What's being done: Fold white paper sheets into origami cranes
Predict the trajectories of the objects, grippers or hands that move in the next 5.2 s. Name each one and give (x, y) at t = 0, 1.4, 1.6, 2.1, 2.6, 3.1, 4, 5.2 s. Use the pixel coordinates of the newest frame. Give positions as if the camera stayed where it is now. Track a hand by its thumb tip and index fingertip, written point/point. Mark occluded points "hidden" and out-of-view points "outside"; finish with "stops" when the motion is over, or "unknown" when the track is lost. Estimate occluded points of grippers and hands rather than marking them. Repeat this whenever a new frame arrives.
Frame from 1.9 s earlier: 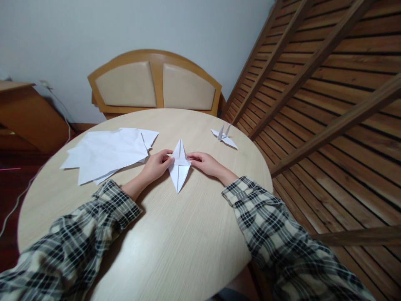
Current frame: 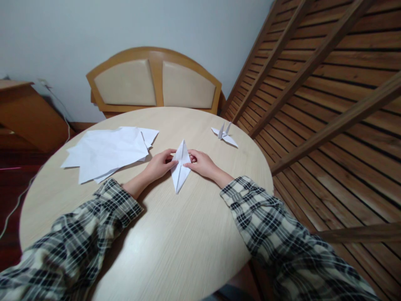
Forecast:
partly folded white origami paper: (181, 166) (186, 178) (186, 174) (182, 166) (182, 167) (182, 170) (181, 158) (182, 160)
left hand: (177, 162)/(179, 154) (183, 168)/(184, 171) (182, 168)/(184, 168) (177, 160)/(180, 152) (173, 161)/(178, 149) (183, 168)/(186, 166) (170, 162)/(179, 162) (178, 164)/(177, 165)
right hand: (184, 165)/(182, 155) (189, 147)/(194, 159) (193, 144)/(197, 157) (185, 155)/(190, 162) (188, 162)/(189, 152) (188, 161)/(186, 158) (194, 160)/(189, 159) (187, 163)/(187, 165)

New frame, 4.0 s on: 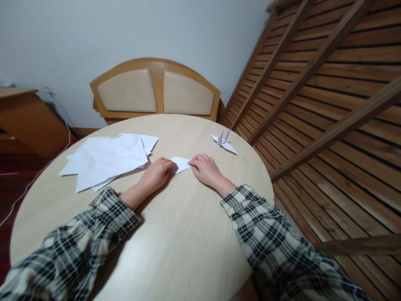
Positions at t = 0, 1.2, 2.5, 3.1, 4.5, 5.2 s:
left hand: (169, 169)/(178, 169) (177, 172)/(176, 172) (175, 180)/(176, 182) (177, 179)/(181, 171) (178, 175)/(183, 169) (175, 170)/(187, 168)
right hand: (193, 167)/(188, 166) (186, 170)/(186, 172) (191, 169)/(185, 174) (193, 167)/(184, 165) (193, 173)/(188, 170) (189, 173)/(188, 173)

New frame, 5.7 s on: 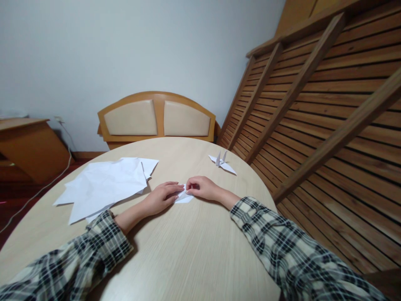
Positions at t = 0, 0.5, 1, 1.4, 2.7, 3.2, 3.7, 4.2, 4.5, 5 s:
partly folded white origami paper: (184, 194) (184, 194) (184, 192) (183, 192) (182, 193) (183, 192) (182, 191) (182, 188) (182, 189) (179, 187)
left hand: (177, 196)/(185, 190) (179, 197)/(186, 190) (177, 195)/(185, 190) (174, 195)/(182, 190) (179, 195)/(183, 190) (180, 197)/(184, 189) (183, 202)/(183, 189) (180, 195)/(184, 190) (177, 193)/(179, 197) (178, 191)/(174, 197)
right hand: (187, 192)/(186, 192) (188, 193)/(185, 194) (195, 193)/(189, 197) (190, 199)/(185, 194) (185, 203)/(185, 195) (185, 201)/(188, 197) (185, 197)/(188, 196) (188, 191)/(187, 190) (189, 187)/(185, 184) (184, 199)/(181, 179)

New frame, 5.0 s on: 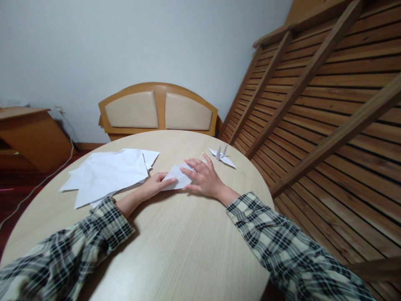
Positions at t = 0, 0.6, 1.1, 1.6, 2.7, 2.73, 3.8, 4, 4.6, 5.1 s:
partly folded white origami paper: (179, 176) (181, 179) (184, 181) (183, 179) (183, 178) (183, 178) (183, 178) (183, 177) (186, 185) (186, 186)
left hand: (177, 180)/(174, 187) (179, 180)/(175, 181) (183, 191)/(182, 185) (181, 187)/(177, 184) (175, 182)/(178, 181) (175, 182)/(178, 181) (174, 184)/(180, 184) (176, 184)/(180, 184) (182, 187)/(180, 188) (179, 185)/(182, 186)
right hand: (184, 188)/(181, 170) (190, 177)/(181, 172) (192, 180)/(184, 177) (191, 184)/(187, 181) (188, 180)/(190, 181) (188, 180)/(190, 181) (195, 178)/(190, 179) (195, 178)/(189, 178) (193, 177)/(186, 179) (194, 181)/(184, 183)

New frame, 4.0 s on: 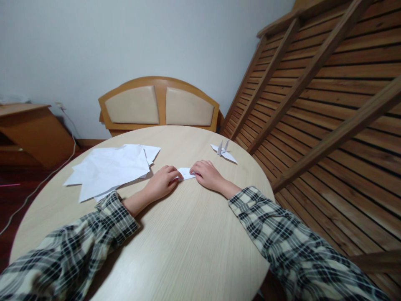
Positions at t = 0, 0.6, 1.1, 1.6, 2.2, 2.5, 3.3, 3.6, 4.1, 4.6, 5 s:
partly folded white origami paper: (185, 173) (188, 181) (188, 182) (183, 176) (186, 173) stops
right hand: (197, 173)/(190, 174) (195, 173)/(187, 174) (195, 177)/(185, 179) (195, 175)/(189, 178) (197, 176)/(190, 177) (192, 180)/(187, 177) (189, 182)/(187, 178) (189, 180)/(189, 179) (190, 177)/(188, 177) (192, 178)/(189, 180) (194, 177)/(191, 180)

